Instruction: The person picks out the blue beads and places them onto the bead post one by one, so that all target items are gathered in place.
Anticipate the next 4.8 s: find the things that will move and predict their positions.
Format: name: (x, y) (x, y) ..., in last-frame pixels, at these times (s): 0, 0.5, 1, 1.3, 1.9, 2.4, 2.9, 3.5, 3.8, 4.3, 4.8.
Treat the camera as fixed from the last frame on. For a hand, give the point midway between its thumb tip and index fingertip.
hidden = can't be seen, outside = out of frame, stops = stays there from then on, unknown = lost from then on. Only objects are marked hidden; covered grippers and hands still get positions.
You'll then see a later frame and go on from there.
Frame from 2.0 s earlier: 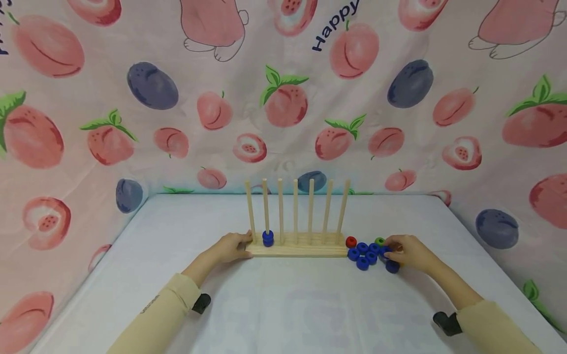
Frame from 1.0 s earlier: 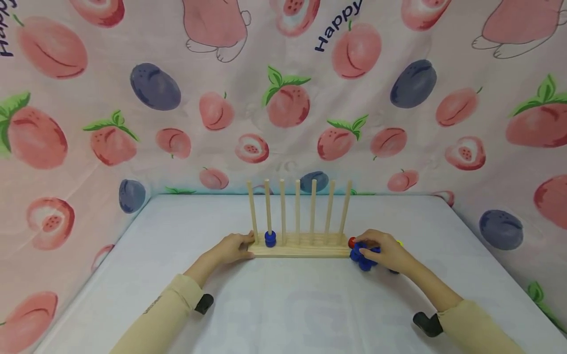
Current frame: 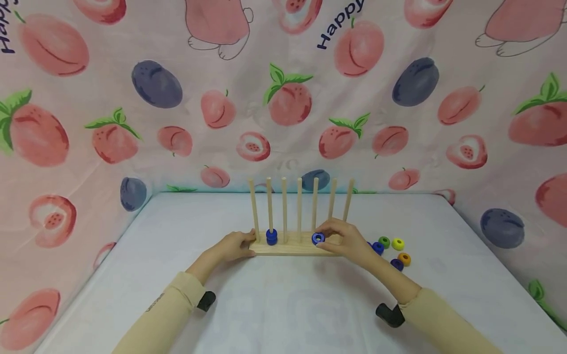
blue bead: (318, 238) (297, 227) (283, 210) (278, 203) (271, 184) (269, 177) (267, 174) (268, 174) (268, 175) (272, 228) (272, 228)
right hand: (317, 238) (297, 227) (283, 211) (279, 203) (273, 186) (270, 178) stops

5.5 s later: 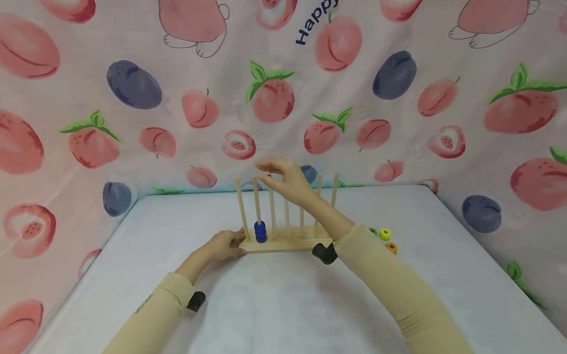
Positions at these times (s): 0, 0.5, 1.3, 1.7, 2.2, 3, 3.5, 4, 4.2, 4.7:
right hand: (260, 172) (278, 179) (305, 198) (320, 206) (337, 215) (353, 227) (363, 232) (365, 235) stops

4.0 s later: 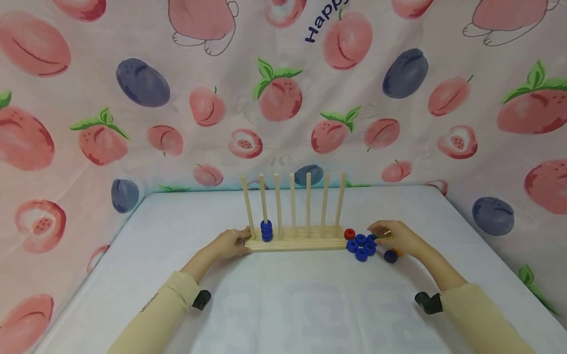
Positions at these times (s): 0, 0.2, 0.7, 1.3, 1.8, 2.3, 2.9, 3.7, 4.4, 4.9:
blue bead: (372, 240) (372, 240) (372, 239) (372, 239) (374, 238) (374, 237) (371, 232) (362, 232) (349, 234) (338, 235)
right hand: (372, 236) (372, 237) (373, 238) (372, 240) (373, 239) (373, 238) (371, 231) (363, 232) (349, 235) (337, 236)

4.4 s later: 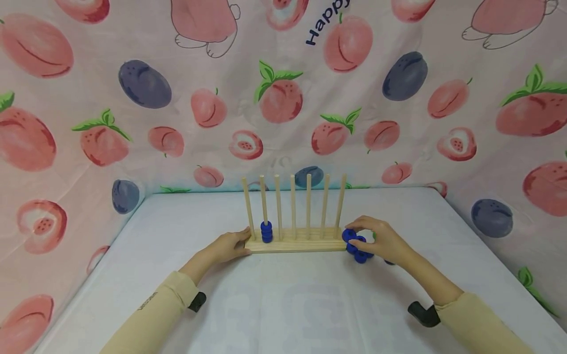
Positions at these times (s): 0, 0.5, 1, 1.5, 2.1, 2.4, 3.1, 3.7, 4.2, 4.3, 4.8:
blue bead: (349, 235) (338, 236) (325, 235) (313, 230) (296, 220) (289, 214) (273, 198) (263, 185) (260, 175) stops
right hand: (349, 236) (337, 237) (326, 236) (312, 231) (295, 222) (288, 216) (274, 200) (265, 186) (262, 177) stops

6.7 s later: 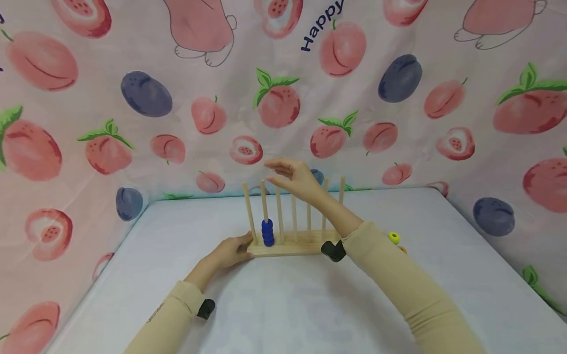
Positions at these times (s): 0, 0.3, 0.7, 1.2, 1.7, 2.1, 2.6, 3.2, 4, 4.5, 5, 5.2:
right hand: (268, 171) (272, 173) (283, 176) (302, 183) (321, 198) (335, 208) (352, 222) (364, 235) (371, 245) (370, 251) stops

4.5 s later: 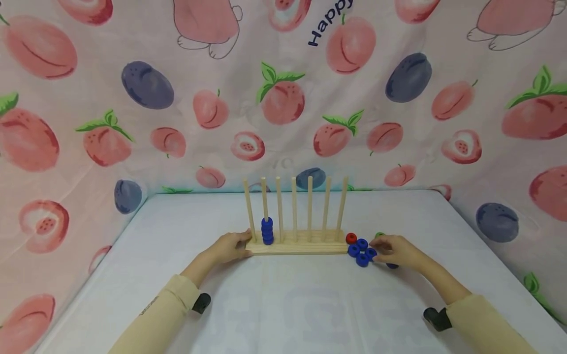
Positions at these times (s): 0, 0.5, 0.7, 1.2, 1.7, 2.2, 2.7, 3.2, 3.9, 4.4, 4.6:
blue bead: (371, 254) (372, 254) (372, 254) (374, 252) (373, 250) (369, 250) (355, 252) (341, 248) (318, 241) (309, 232) (305, 228)
right hand: (371, 253) (371, 256) (372, 257) (373, 254) (372, 251) (369, 252) (355, 252) (341, 247) (318, 239) (309, 231) (306, 228)

